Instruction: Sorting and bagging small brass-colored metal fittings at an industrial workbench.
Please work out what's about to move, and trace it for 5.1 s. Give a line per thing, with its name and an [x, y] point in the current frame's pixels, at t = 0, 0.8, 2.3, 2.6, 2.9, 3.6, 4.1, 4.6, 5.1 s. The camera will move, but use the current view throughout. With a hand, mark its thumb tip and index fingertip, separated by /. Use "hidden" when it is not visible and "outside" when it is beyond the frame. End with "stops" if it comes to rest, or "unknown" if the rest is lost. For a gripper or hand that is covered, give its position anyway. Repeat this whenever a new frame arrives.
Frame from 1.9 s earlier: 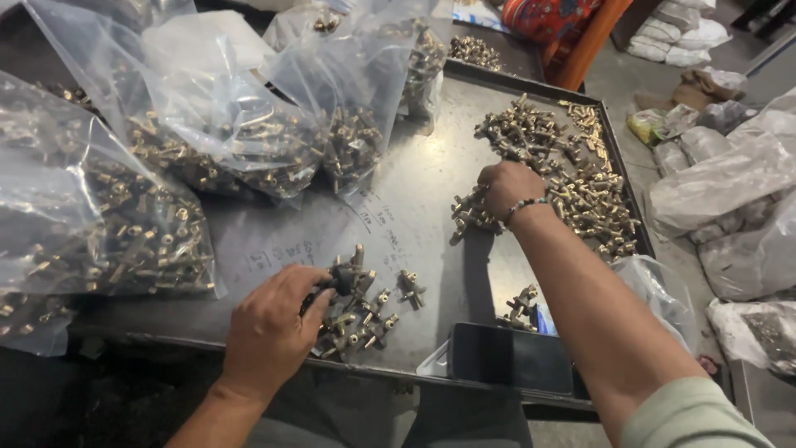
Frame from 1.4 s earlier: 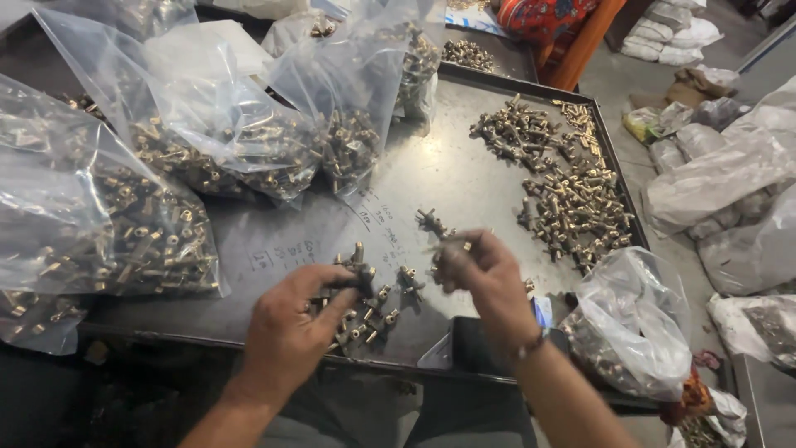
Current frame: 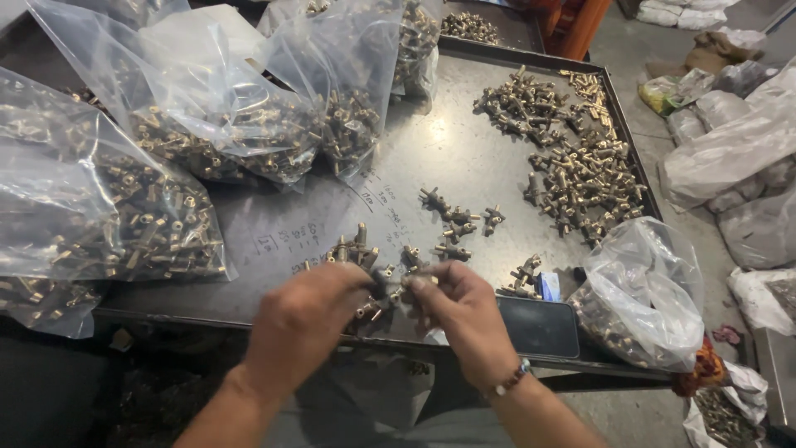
black round-headed gauge tool: [378, 285] [408, 297] [337, 264] [358, 273] [383, 267] [406, 273] [394, 293] [342, 266] [389, 266]
brass cross fitting: hidden hidden hidden [446, 247] [442, 242] [420, 273] [412, 292] hidden hidden
brass cross fitting: hidden hidden hidden hidden hidden hidden hidden [473, 230] [450, 240]
left hand: [364, 296]/[364, 279] [389, 297]/[393, 292] [324, 272]/[318, 262] [347, 282]/[343, 267] [372, 279]/[368, 262] [391, 283]/[391, 264] [376, 305]/[375, 289] [331, 275]/[328, 265] [376, 277]/[373, 262]
right hand: [419, 282]/[415, 281] [458, 245]/[458, 234] [435, 262]/[439, 233] [449, 259]/[459, 250] [452, 251]/[452, 235] [431, 278]/[419, 271] [421, 278]/[418, 304] [473, 240]/[470, 221] [458, 247]/[455, 237]

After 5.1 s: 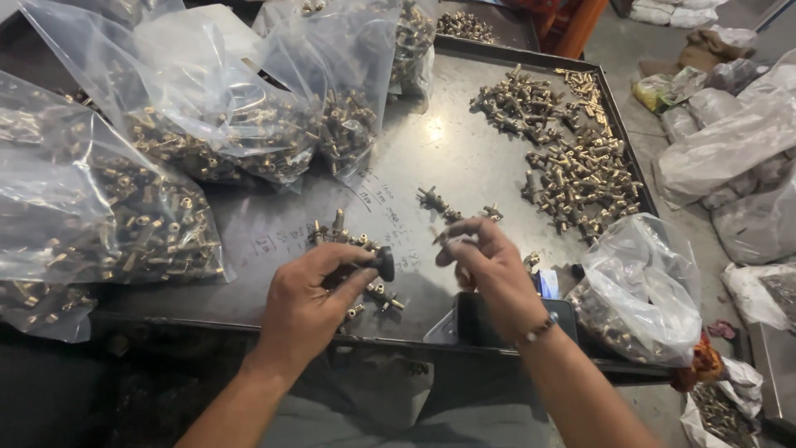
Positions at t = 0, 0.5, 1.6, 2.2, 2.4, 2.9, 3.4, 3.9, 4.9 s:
black round-headed gauge tool: [384, 264] [408, 275] [339, 266] [331, 260] [319, 237] [372, 268] [366, 292] [373, 286] [368, 263]
brass cross fitting: [445, 238] [422, 274] hidden hidden hidden hidden hidden hidden hidden
brass cross fitting: hidden [460, 223] [455, 217] [448, 231] [426, 256] [398, 274] [384, 295] [394, 288] hidden
brass cross fitting: [432, 199] [432, 199] [432, 199] [432, 199] [432, 199] [432, 199] [432, 199] [432, 199] [398, 257]
left hand: [371, 275]/[368, 261] [395, 284]/[392, 266] [325, 269]/[320, 251] [319, 261]/[316, 246] [305, 240]/[306, 228] [358, 281]/[359, 264] [346, 289]/[355, 284] [354, 287]/[351, 270] [356, 273]/[350, 254]
right hand: [453, 244]/[450, 235] [431, 273]/[420, 279] [423, 223]/[440, 202] [455, 223]/[452, 224] [441, 252]/[436, 244] [417, 278]/[413, 267] [403, 303]/[396, 289] [415, 274]/[409, 274] [416, 259]/[409, 254]

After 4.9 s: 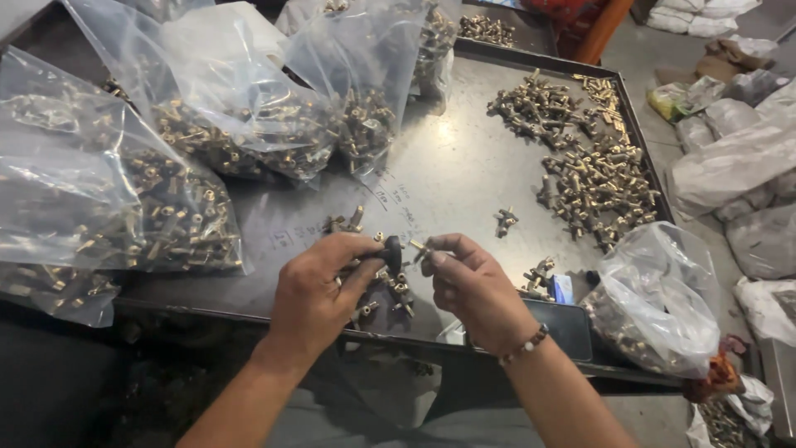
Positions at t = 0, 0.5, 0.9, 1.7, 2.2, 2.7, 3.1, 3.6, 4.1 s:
black round-headed gauge tool: [392, 255] [412, 268] [408, 279] [361, 258] [407, 250] [412, 265] [404, 284] [378, 260] [365, 255]
brass cross fitting: [423, 250] [426, 271] [422, 285] hidden hidden hidden hidden hidden hidden
brass cross fitting: [505, 221] [505, 221] [505, 221] [514, 217] [435, 251] [430, 267] [421, 288] [418, 268] hidden
left hand: [379, 264]/[375, 245] [397, 278]/[398, 260] [393, 288]/[391, 267] [348, 265]/[344, 249] [389, 264]/[391, 242] [398, 279]/[399, 258] [387, 285]/[392, 277] [361, 278]/[361, 258] [352, 269]/[347, 251]
right hand: [437, 255]/[430, 249] [436, 266]/[423, 267] [430, 271]/[422, 294] [513, 225]/[530, 218] [457, 256]/[440, 250] [451, 258]/[437, 273] [427, 293]/[420, 278] [427, 248]/[417, 271] [542, 255]/[574, 251]

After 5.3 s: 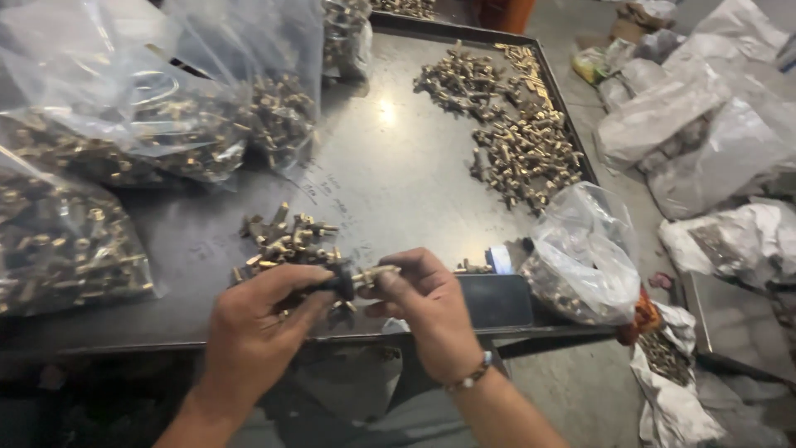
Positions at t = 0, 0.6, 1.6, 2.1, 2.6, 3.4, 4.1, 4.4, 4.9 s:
black round-headed gauge tool: [342, 280] [327, 307] [351, 329] [290, 253] [365, 280] [385, 261] [361, 265] [366, 273] [369, 298]
brass cross fitting: [371, 276] [356, 309] [370, 330] hidden hidden hidden hidden hidden hidden
brass cross fitting: [470, 268] [470, 268] [470, 268] [470, 268] [464, 263] [413, 261] [395, 272] [388, 277] [384, 301]
left hand: [326, 297]/[324, 276] [308, 323]/[314, 305] [318, 355]/[337, 324] [275, 264]/[268, 242] [354, 287]/[346, 272] [372, 273]/[367, 255] [345, 271]/[350, 254] [352, 281]/[349, 263] [354, 314]/[357, 293]
right hand: [387, 277]/[383, 267] [377, 315]/[375, 302] [378, 317]/[370, 322] [494, 267]/[488, 254] [481, 264]/[475, 258] [427, 258]/[410, 259] [400, 282]/[390, 264] [406, 265]/[393, 283] [391, 287]/[383, 307]

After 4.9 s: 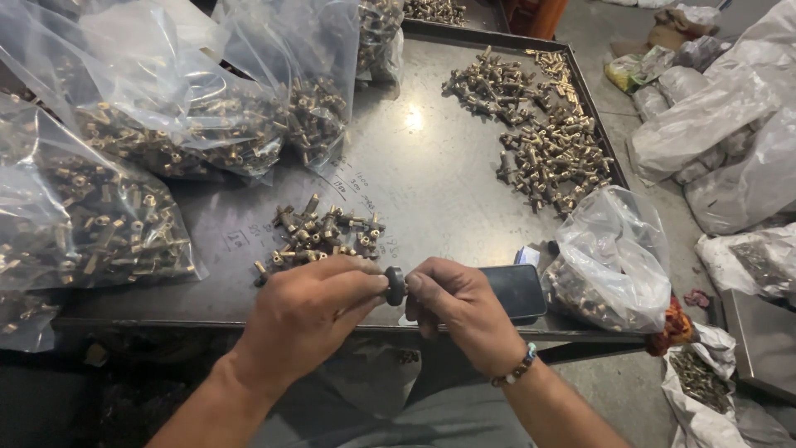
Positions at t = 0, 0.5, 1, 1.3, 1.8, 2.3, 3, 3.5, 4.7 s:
black round-headed gauge tool: [394, 285] [383, 289] [310, 245] [390, 257] [384, 247] [343, 238] [354, 230] [368, 247] [279, 237]
brass cross fitting: [409, 286] [398, 288] [374, 223] hidden hidden hidden hidden hidden hidden
large handful of brass fittings: hidden hidden [550, 164] [544, 144] [528, 158] [425, 206] [448, 214] stops
brass cross fitting: hidden hidden hidden hidden hidden hidden [409, 212] [390, 248] hidden
left hand: [380, 299]/[382, 279] [367, 301]/[372, 284] [296, 260]/[287, 241] [373, 272]/[377, 255] [366, 249]/[370, 238] [330, 248]/[326, 228] [341, 242]/[337, 230] [355, 257]/[352, 241] [267, 255]/[252, 239]
right hand: [415, 277]/[407, 297] [409, 286]/[402, 291] [383, 236]/[386, 220] [497, 155]/[541, 128] [504, 165]/[517, 141] [417, 212]/[418, 180] [417, 207]/[407, 214] [408, 247]/[398, 245] [383, 219]/[385, 188]

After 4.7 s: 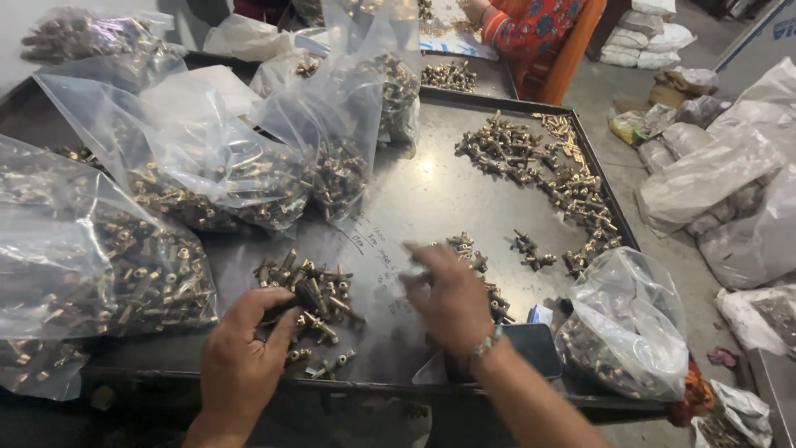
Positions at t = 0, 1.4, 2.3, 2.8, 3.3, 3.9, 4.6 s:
black round-headed gauge tool: [307, 295] [365, 305] [374, 334] [378, 337] [333, 311] [377, 304] [373, 325]
brass cross fitting: hidden [393, 298] [388, 334] [395, 337] hidden hidden hidden
brass cross fitting: hidden hidden hidden hidden hidden [399, 290] [388, 323]
left hand: [295, 312]/[283, 297] [351, 319]/[345, 302] [358, 338]/[364, 326] [363, 349]/[361, 330] [321, 322]/[315, 308] [364, 318]/[360, 299] [355, 328]/[360, 321]
right hand: [402, 277]/[404, 247] [405, 306]/[402, 298] [397, 344]/[400, 335] [404, 336]/[403, 325] [420, 268]/[415, 252] [416, 275]/[413, 289] [398, 317]/[397, 320]

